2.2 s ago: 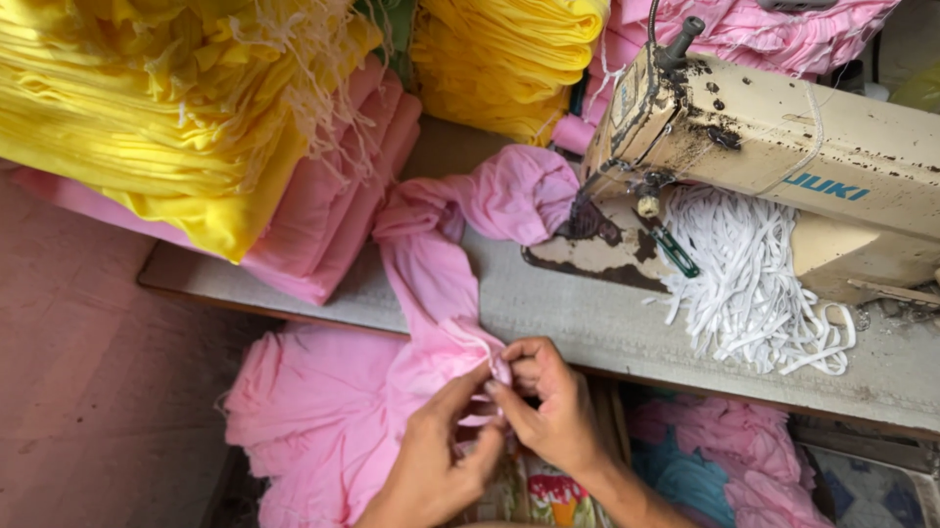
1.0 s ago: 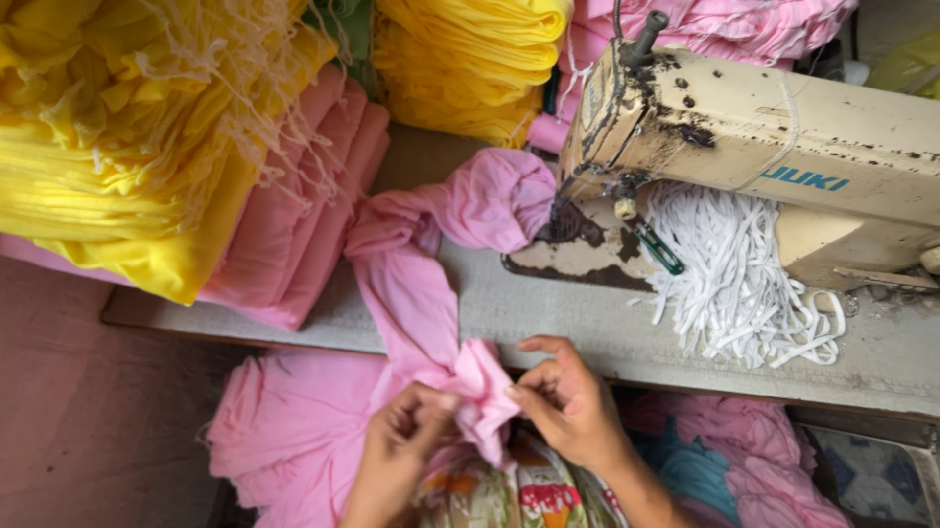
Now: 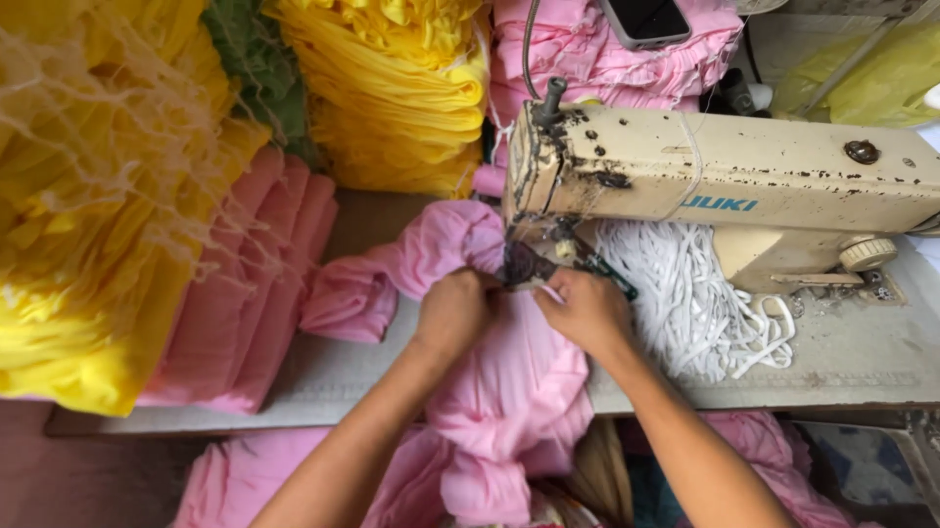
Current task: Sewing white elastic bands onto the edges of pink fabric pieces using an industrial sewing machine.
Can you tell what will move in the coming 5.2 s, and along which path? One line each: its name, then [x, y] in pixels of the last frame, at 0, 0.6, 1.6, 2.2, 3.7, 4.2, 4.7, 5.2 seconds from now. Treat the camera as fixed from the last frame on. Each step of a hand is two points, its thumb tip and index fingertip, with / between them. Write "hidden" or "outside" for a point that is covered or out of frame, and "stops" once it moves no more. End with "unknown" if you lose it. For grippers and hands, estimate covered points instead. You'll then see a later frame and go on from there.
pink fabric piece: [507, 381] [493, 336] [492, 345] [492, 345] [501, 371] [502, 366] [505, 362] [516, 356]
white elastic band: hidden [640, 264] [491, 363] [482, 318] [509, 359] [506, 339] [504, 314] [520, 306]
left hand: [489, 297]/[500, 290] [481, 238]/[487, 232] [388, 384]/[404, 376] [325, 312]/[328, 310] [501, 276]/[496, 277] [499, 281]/[497, 268] [486, 273]/[499, 271] [503, 282]/[512, 281]
right hand: [538, 294]/[552, 293] [614, 257]/[628, 250] [591, 361]/[587, 356] [638, 311]/[633, 300] [520, 289]/[517, 284] [520, 292]/[512, 286] [536, 279]/[512, 274] [567, 280]/[569, 260]

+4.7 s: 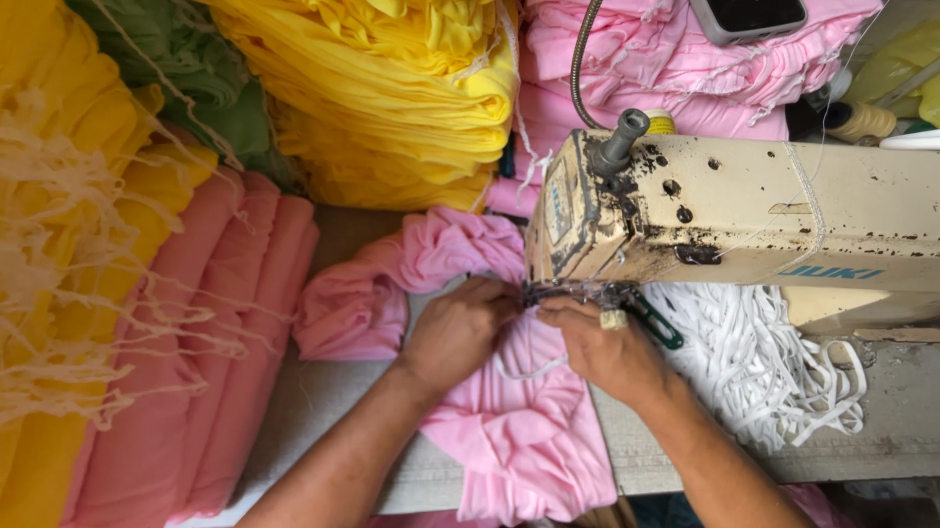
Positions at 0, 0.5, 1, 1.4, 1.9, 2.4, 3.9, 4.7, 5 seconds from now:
pink fabric piece: [526, 428] [541, 426] [544, 447] [504, 443] [476, 420] [480, 420] [437, 428] [491, 359] [479, 336]
white elastic band: [526, 373] [547, 370] [535, 362] [526, 355] [515, 347] [515, 347] hidden hidden hidden
green thread snips: [654, 321] [654, 321] [654, 321] [649, 326] [574, 307] [619, 318] [655, 329] stops
left hand: [504, 318]/[519, 314] [527, 339]/[536, 332] [573, 363]/[553, 301] [531, 349]/[546, 316] [516, 322]/[539, 317] [472, 408]/[485, 369] outside [500, 352]/[522, 332] [469, 363]/[479, 341]
right hand: [566, 328]/[536, 320] [605, 333]/[608, 310] [871, 364]/[856, 342] [630, 325]/[638, 302] [576, 325]/[602, 310] [592, 338]/[624, 292] [553, 511]/[533, 484] [540, 409]/[524, 406] [541, 347]/[526, 342]

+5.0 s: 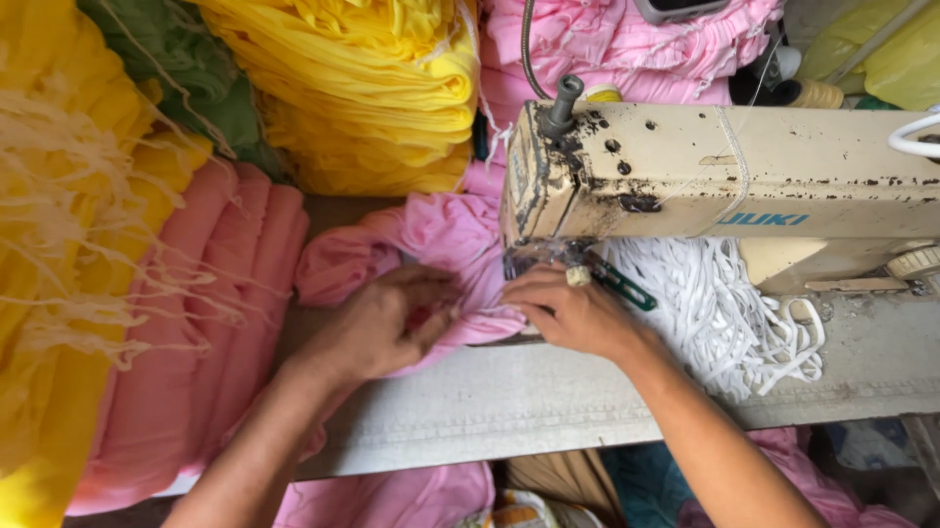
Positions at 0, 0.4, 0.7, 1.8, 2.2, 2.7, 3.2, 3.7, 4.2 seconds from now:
pink fabric piece: [463, 301] [467, 312] [413, 342] [424, 309] [461, 290] [453, 390] [429, 380] [413, 353] [419, 296]
left hand: [452, 319]/[462, 302] [506, 376]/[496, 362] [496, 402]/[467, 398] [492, 340]/[515, 312] [457, 330]/[462, 309] [487, 328]/[500, 307] [519, 501]/[537, 468] [502, 399]/[529, 371] [499, 331]/[506, 315]
right hand: [520, 308]/[506, 305] [492, 430]/[509, 410] [539, 432]/[538, 449] [528, 386]/[518, 386] [514, 313]/[503, 300] [486, 475]/[492, 460] [541, 455]/[527, 421] [529, 465]/[516, 463] [525, 354]/[508, 353]

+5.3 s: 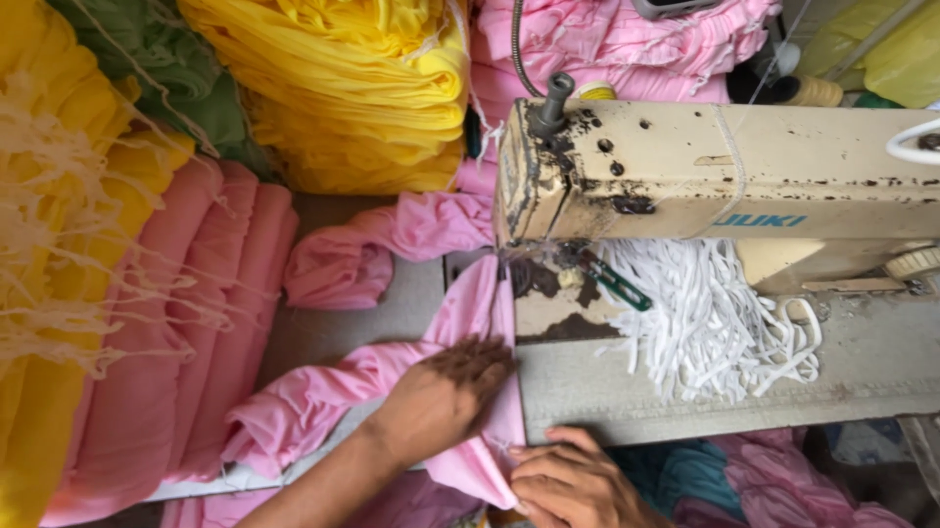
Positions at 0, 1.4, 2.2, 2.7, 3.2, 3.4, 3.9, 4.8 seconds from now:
pink fabric piece: [404, 364] [384, 341] [398, 313] [375, 283] stops
left hand: [482, 390]/[513, 358] [485, 362]/[513, 319] [482, 364]/[513, 330] [479, 290]/[488, 279] outside/[457, 516] outside/[452, 519] [482, 523]/[439, 507] outside
right hand: [524, 490]/[521, 494] [520, 465]/[514, 456] [517, 410]/[504, 407] [489, 337]/[474, 326] outside [472, 470]/[462, 462] outside/[447, 474] outside/[456, 511]

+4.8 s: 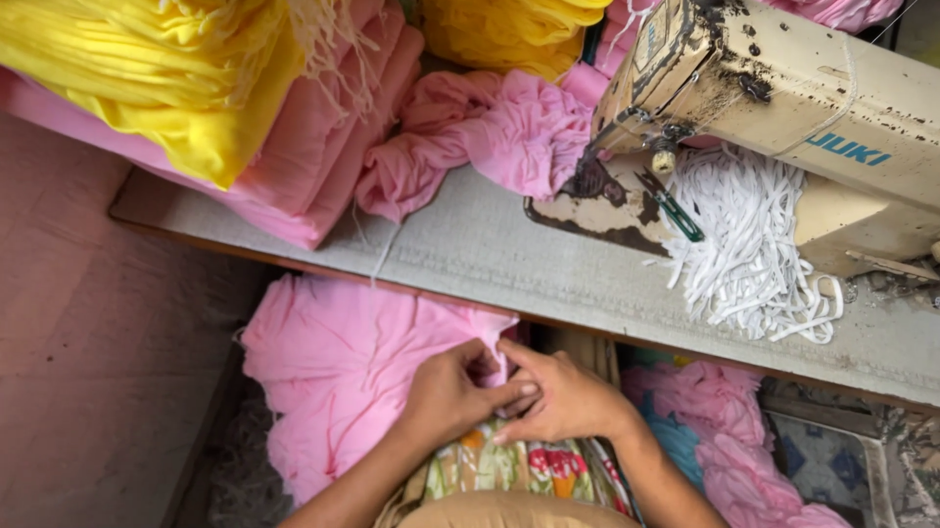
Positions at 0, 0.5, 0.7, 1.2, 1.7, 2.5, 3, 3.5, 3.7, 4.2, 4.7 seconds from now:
pink fabric piece: [477, 337] [472, 355] [395, 357] [533, 346] [732, 390] [557, 269] [566, 261] [581, 234] stops
white elastic band: hidden hidden hidden hidden hidden hidden [719, 214] [627, 268] [583, 249] [502, 212] [546, 297]
left hand: [530, 386]/[492, 378] [472, 360]/[482, 375] [297, 300]/[310, 299] [537, 274]/[543, 255] [814, 302]/[809, 306] [572, 149]/[575, 142] [576, 140]/[582, 134] [654, 209]/[667, 170] [525, 246]/[539, 243] [374, 186]/[365, 184] [522, 246]/[529, 212]
right hand: [498, 443]/[490, 342] [490, 376]/[495, 372] [524, 366]/[524, 371] [545, 418]/[592, 186] [939, 332]/[884, 341] [604, 170]/[610, 178] [706, 207]/[707, 202] [620, 247]/[623, 257] [651, 263]/[631, 248] [671, 259]/[673, 247] [611, 264]/[610, 253]

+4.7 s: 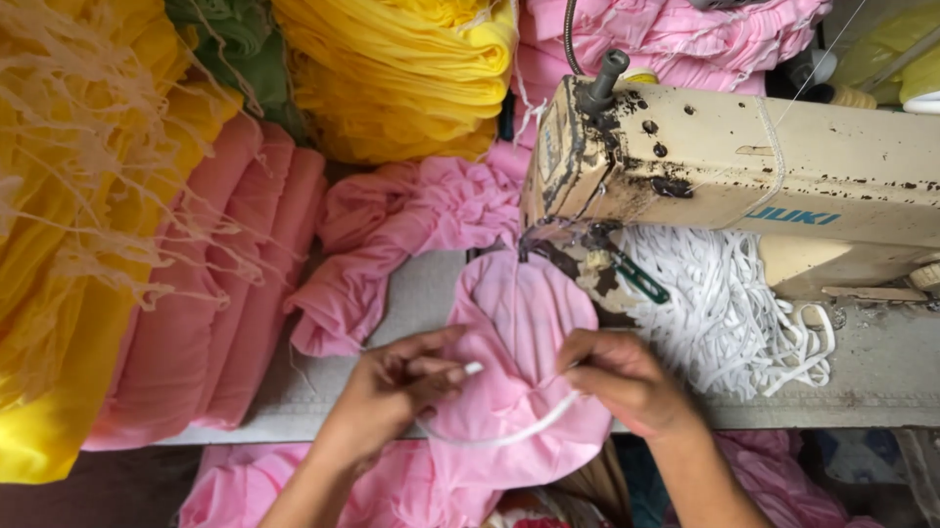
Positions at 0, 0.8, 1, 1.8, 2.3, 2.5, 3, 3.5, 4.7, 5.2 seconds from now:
pink fabric piece: [517, 367] [517, 367] [518, 375] [516, 363] [518, 364] [520, 361] [533, 370] [535, 366] [476, 349] [455, 327]
white elastic band: [499, 439] [523, 354] [519, 318] [506, 302] [514, 287] [517, 281] [556, 265] [562, 251] [517, 264] [517, 264]
green thread snips: [639, 277] [639, 277] [639, 277] [639, 277] [639, 277] [639, 277] [639, 277] [639, 277] [574, 259] [636, 266]
left hand: [463, 382]/[468, 333] [508, 303]/[513, 295] [512, 266]/[514, 259] [514, 282]/[523, 271] [503, 268]/[514, 267] [503, 263]/[512, 266] [568, 295]/[539, 238] [559, 306]/[542, 249] [515, 299]/[546, 276] [322, 387]/[351, 358]
right hand: [566, 381]/[560, 372] [521, 308]/[514, 299] [531, 269]/[526, 263] [545, 294]/[527, 293] [555, 283]/[532, 279] [552, 269]/[529, 268] [815, 277]/[832, 275] [812, 275]/[809, 297] [578, 271]/[602, 269] [519, 379]/[523, 389]

